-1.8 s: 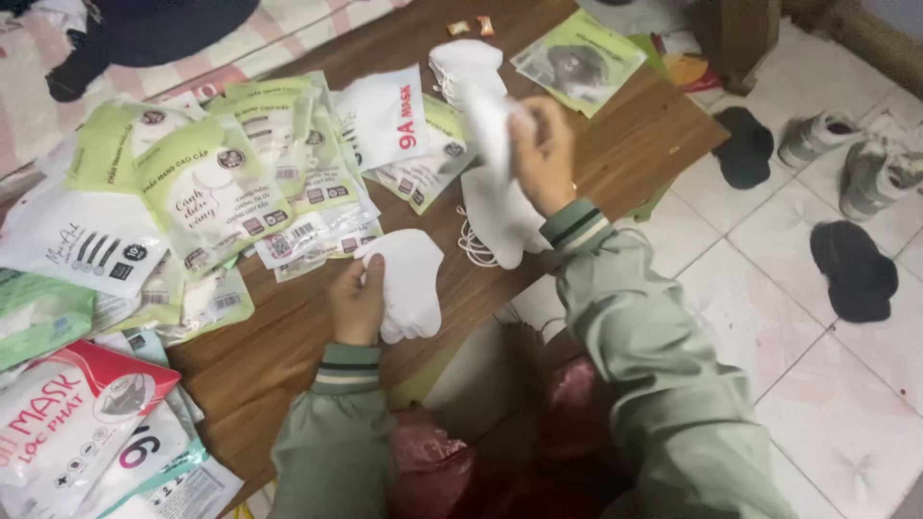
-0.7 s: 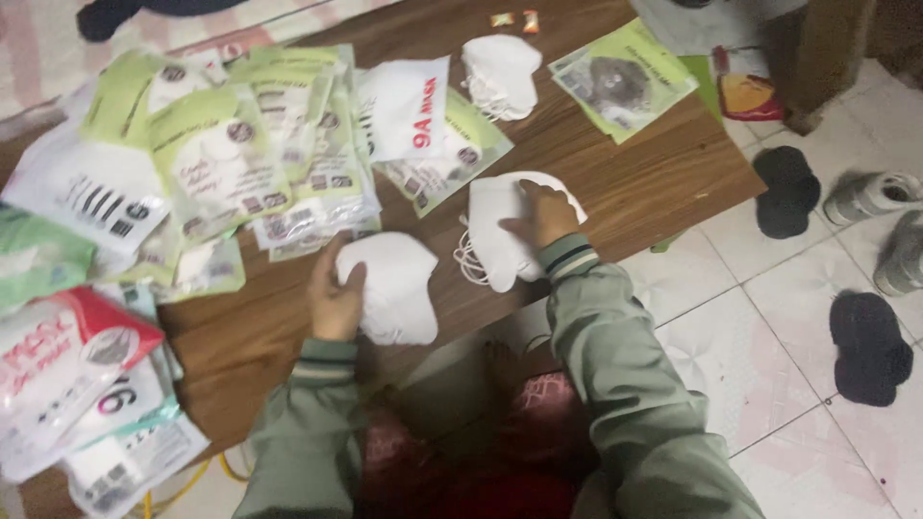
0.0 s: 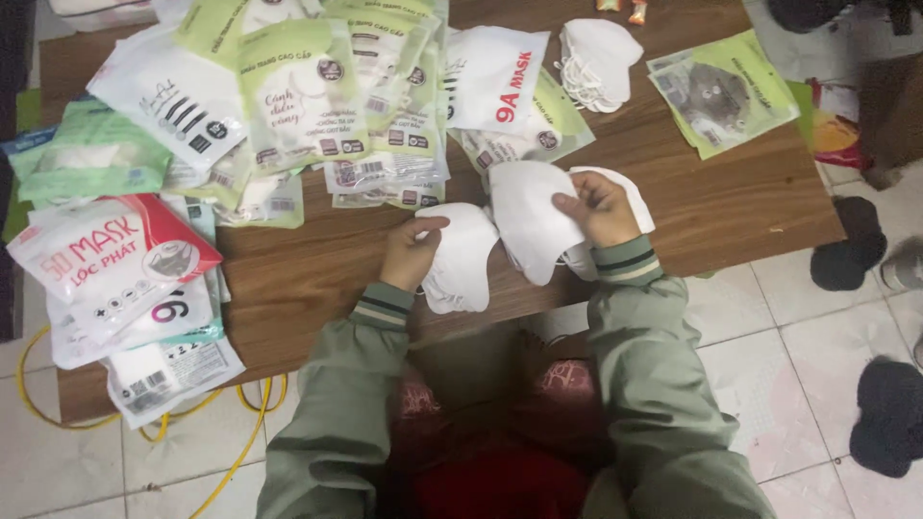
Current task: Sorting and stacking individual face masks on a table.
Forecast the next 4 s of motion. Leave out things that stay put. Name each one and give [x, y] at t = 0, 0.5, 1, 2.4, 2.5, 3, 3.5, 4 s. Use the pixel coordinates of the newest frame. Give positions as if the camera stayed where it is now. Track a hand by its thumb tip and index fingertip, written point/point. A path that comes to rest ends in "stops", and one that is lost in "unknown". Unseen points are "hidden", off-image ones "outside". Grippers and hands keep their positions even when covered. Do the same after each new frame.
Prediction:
white folded face mask: hidden [557, 232] [551, 233] [552, 223] [553, 222] [541, 214] [480, 246] [475, 249]
left hand: [435, 232]/[446, 220] [441, 226]/[445, 227] [436, 227]/[442, 227] [438, 226]/[441, 227] [440, 226]/[443, 228] [431, 216]/[437, 214] [438, 219]/[448, 213] [448, 228]/[431, 189]
right hand: [556, 199]/[563, 186] [577, 205]/[589, 174] [569, 219]/[586, 194] [577, 198]/[587, 174] [560, 209]/[592, 174] [568, 183]/[572, 180] [500, 213]/[505, 213] [488, 224]/[493, 203]

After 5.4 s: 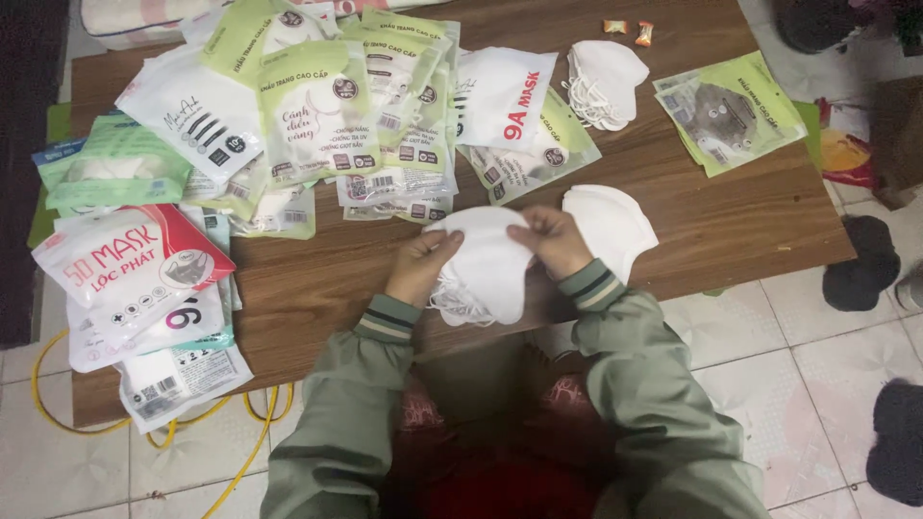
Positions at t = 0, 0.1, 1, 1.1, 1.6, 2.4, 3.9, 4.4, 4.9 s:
stack of white face masks: [480, 267] [475, 271] [471, 267] [470, 268] [461, 282] [468, 268] [482, 270] [481, 263] [475, 264]
white folded face mask: [610, 228] [610, 228] [581, 238] [581, 240] [506, 256] [473, 263] hidden hidden hidden
white folded face mask: hidden hidden hidden hidden hidden hidden [605, 230] [578, 224] [584, 221]
left hand: [456, 238]/[455, 235] [451, 238]/[453, 237] [444, 234]/[447, 235] [444, 235]/[447, 234] [447, 234]/[449, 236] [449, 235]/[442, 236] [468, 249]/[476, 231] [456, 241]/[462, 225] [452, 241]/[453, 224]
right hand: [509, 228]/[514, 223] [502, 237]/[505, 227] [597, 231]/[615, 203] [607, 219]/[614, 201] [531, 218]/[538, 207] [589, 235]/[610, 206] [502, 228]/[503, 209] [578, 231]/[609, 190] [585, 208]/[595, 194]

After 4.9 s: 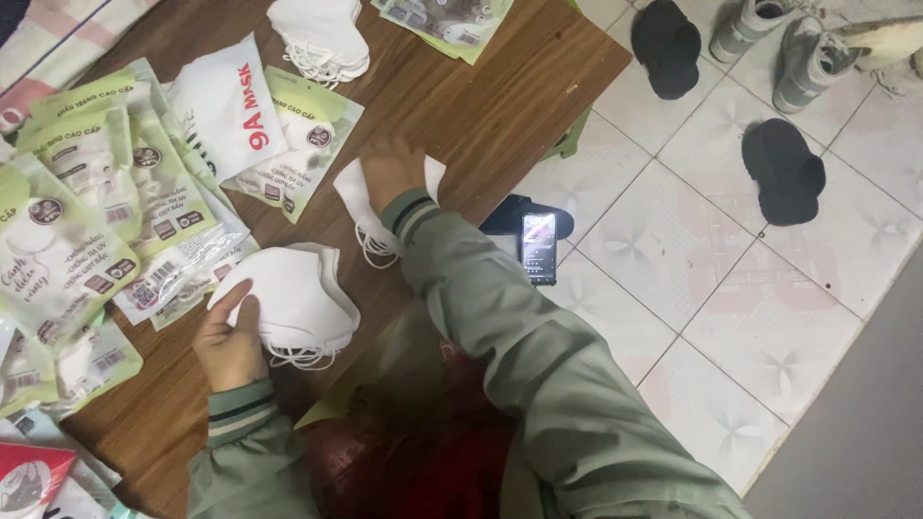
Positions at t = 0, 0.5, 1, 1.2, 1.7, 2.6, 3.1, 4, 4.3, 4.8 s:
stack of white face masks: [296, 303] [306, 331] [285, 292] [300, 316] [306, 313] [295, 329] [282, 367] [286, 344] [303, 336] [307, 230]
white folded face mask: [366, 196] [268, 301] hidden hidden hidden hidden hidden hidden hidden hidden
white folded face mask: hidden [391, 208] [391, 208] [391, 208] [391, 208] [387, 211] [249, 289] [117, 340] [115, 342] [142, 333]
left hand: [253, 299]/[241, 283] [189, 300]/[230, 286] [233, 308]/[236, 306] [243, 307]/[241, 305] [260, 292]/[266, 290] [255, 301]/[258, 299] [177, 308]/[201, 296] [46, 370]/[40, 354] [43, 375]/[46, 362] [68, 355]/[73, 341]
right hand: [372, 176]/[371, 156] [263, 278]/[261, 258] [263, 378]/[276, 374] [275, 443]/[280, 431] outside [386, 214]/[388, 165] [221, 255]/[223, 242] [242, 312]/[252, 258] [287, 331]/[275, 268] [317, 205]/[294, 153]

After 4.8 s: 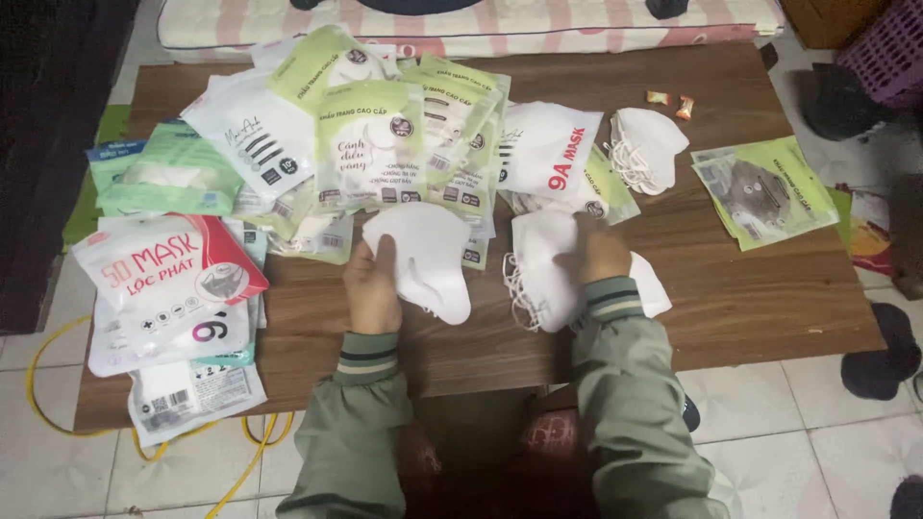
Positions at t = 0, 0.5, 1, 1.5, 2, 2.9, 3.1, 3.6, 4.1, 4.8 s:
white folded face mask: [423, 257] [445, 261] [457, 269] hidden hidden hidden hidden hidden hidden hidden
white folded face mask: hidden hidden [553, 241] [484, 284] [480, 292] [476, 291] [472, 292] [471, 292] [465, 286] hidden
white folded face mask: hidden hidden hidden hidden hidden [544, 266] [546, 267] [548, 267] [548, 272] [478, 298]
left hand: [383, 237]/[387, 230] [411, 245]/[412, 236] [426, 252]/[428, 246] [437, 258]/[441, 245] [463, 267]/[465, 257] [456, 276]/[468, 262] [457, 276]/[468, 265] [457, 274]/[469, 263] [460, 266]/[465, 261] [455, 259]/[462, 266]
right hand: [562, 259]/[578, 215] [574, 252]/[576, 227] [589, 250]/[581, 233] [520, 261]/[521, 248] [483, 269]/[488, 248] [560, 263]/[581, 230] [565, 263]/[588, 231] [568, 259]/[582, 232] [565, 238]/[569, 232] [559, 247]/[571, 224]

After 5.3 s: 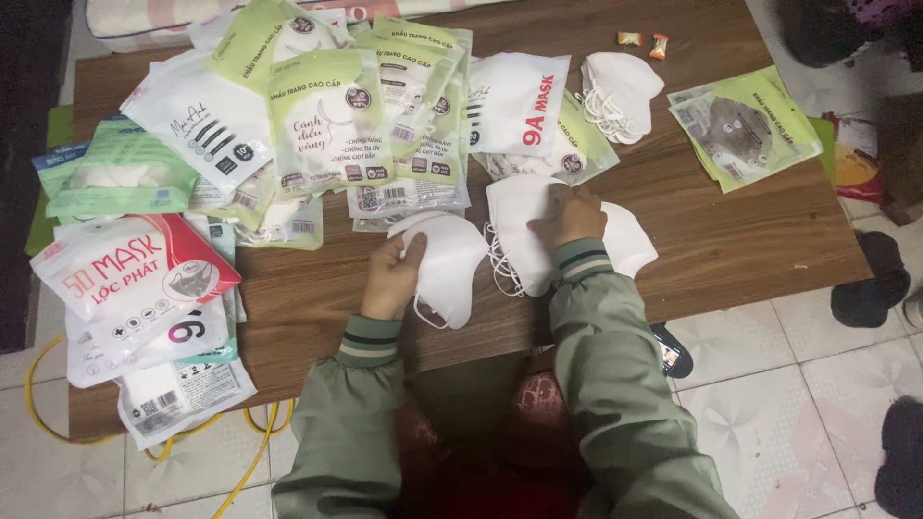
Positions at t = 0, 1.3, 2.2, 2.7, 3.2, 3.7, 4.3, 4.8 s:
white folded face mask: [521, 231] [535, 219] [456, 266] [449, 265] [449, 266] [448, 266] [441, 261] hidden
white folded face mask: hidden hidden hidden [521, 222] [521, 223] [520, 229] [511, 233] [459, 258]
right hand: [535, 224]/[553, 192] [559, 191]/[564, 184] [467, 228]/[471, 221] [539, 215]/[563, 176] [544, 213]/[557, 170] [546, 203]/[553, 188] [533, 187]/[539, 178] [477, 214]/[481, 209]

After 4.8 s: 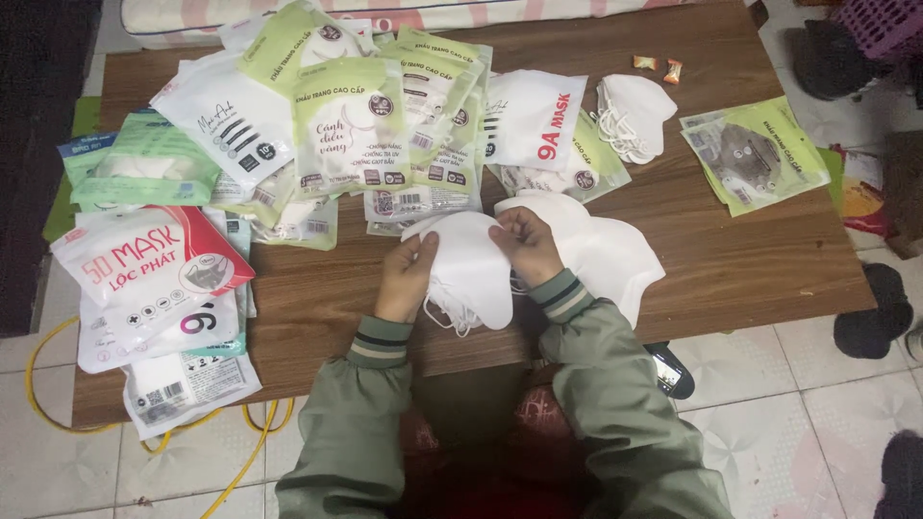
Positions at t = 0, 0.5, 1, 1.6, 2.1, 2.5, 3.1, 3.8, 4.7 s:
white folded face mask: [472, 267] [459, 268] [459, 270] [453, 265] [452, 270] hidden hidden hidden hidden
white folded face mask: hidden [523, 242] [526, 244] [533, 227] [510, 251] [533, 242] [477, 269] [467, 271] [457, 280]
left hand: [429, 234]/[440, 238] [430, 237]/[439, 239] [432, 237]/[441, 238] [428, 237]/[438, 238] [432, 235]/[441, 239] [429, 237]/[436, 238] [424, 229]/[444, 249] [438, 239]/[445, 240] [448, 242]/[448, 240]
right hand: [492, 225]/[496, 221] [531, 218]/[535, 204] [542, 235]/[560, 205] [564, 197]/[575, 192] [528, 218]/[526, 208] [557, 217]/[545, 198] [499, 228]/[504, 222] [533, 218]/[545, 198] [546, 236]/[564, 206]

